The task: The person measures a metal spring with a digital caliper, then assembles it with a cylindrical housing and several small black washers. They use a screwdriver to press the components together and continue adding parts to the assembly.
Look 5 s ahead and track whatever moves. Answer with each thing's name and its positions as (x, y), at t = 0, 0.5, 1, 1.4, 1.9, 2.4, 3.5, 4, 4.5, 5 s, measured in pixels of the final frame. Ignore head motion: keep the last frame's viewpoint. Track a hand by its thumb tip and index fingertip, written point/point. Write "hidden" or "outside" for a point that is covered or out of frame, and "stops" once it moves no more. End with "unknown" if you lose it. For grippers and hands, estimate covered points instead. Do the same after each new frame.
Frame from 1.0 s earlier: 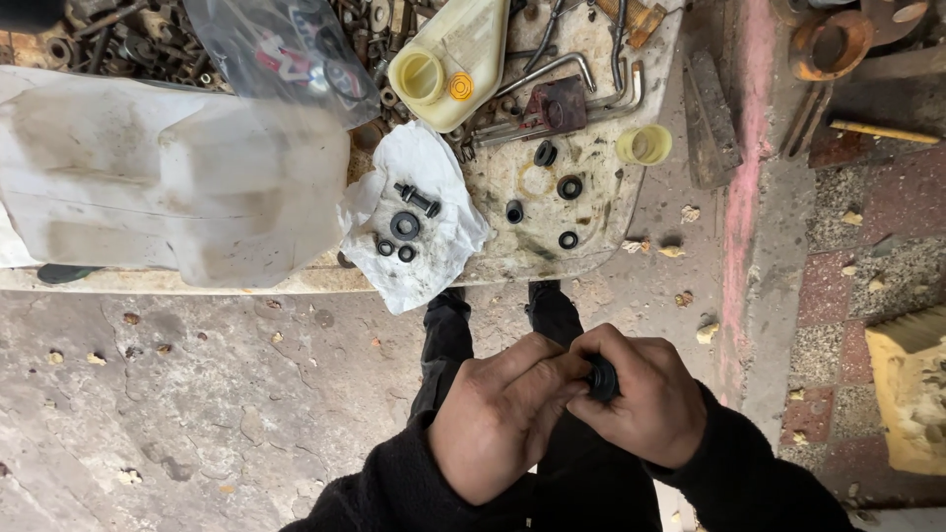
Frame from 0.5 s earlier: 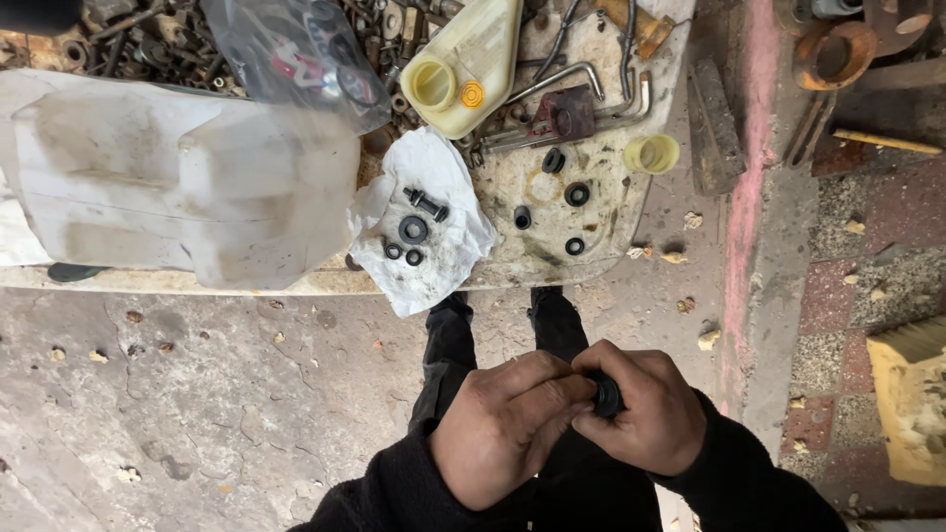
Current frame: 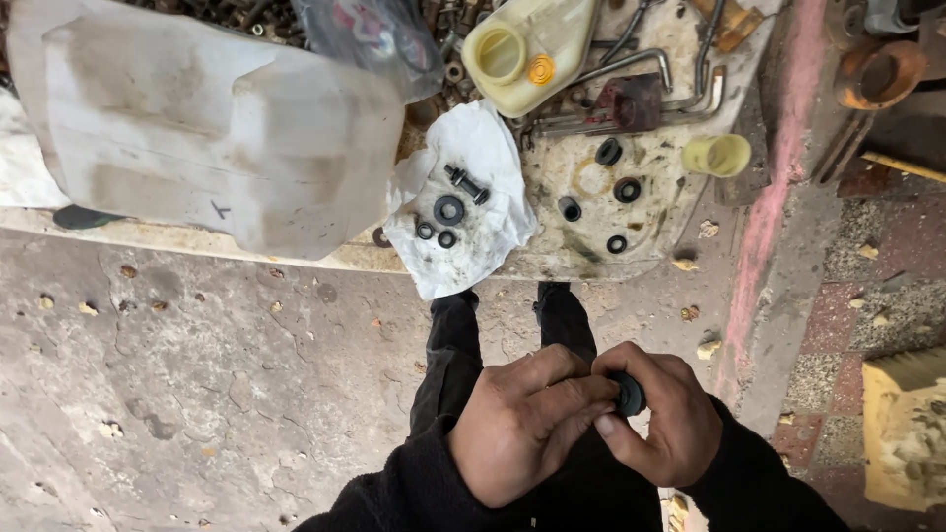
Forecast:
dark cylindrical housing with round flange: (627, 393) (633, 381) (672, 369) (678, 365) (681, 366) (666, 376) (658, 380) (661, 385) (667, 488) outside
metal coil spring with black cap: (569, 208) (569, 208) (570, 197) (561, 190) (572, 196) (682, 383) (670, 388) (671, 393) outside outside
left hand: (596, 418)/(611, 391) (566, 352)/(567, 328) (569, 222)/(566, 208) (562, 197)/(559, 191) (566, 201)/(549, 188) (657, 402)/(639, 377) (652, 405)/(630, 382) (656, 410)/(628, 369) outside/(649, 517) outside
right hand: (600, 418)/(602, 370) (628, 400)/(616, 370) (665, 387)/(649, 355) (672, 383)/(653, 351) (678, 385)/(657, 349) (646, 393)/(637, 351) (633, 395)/(630, 350) (636, 400)/(631, 356) (633, 514)/(627, 447) outside

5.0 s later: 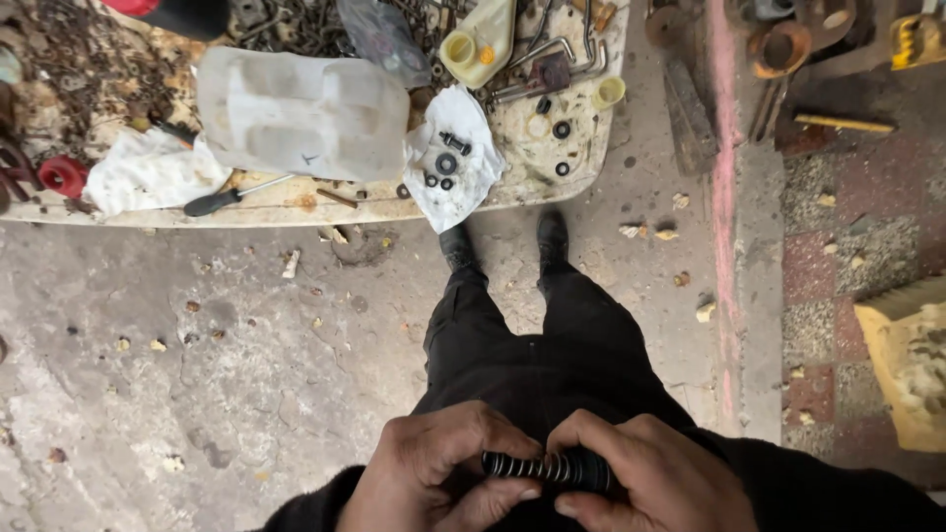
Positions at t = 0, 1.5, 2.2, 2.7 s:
dark cylindrical housing with round flange: (588, 470) outside outside outside
metal coil spring with black cap: (523, 465) outside outside outside
left hand: (527, 489)/(522, 462) outside outside outside
right hand: (562, 509)/(556, 459) outside outside outside

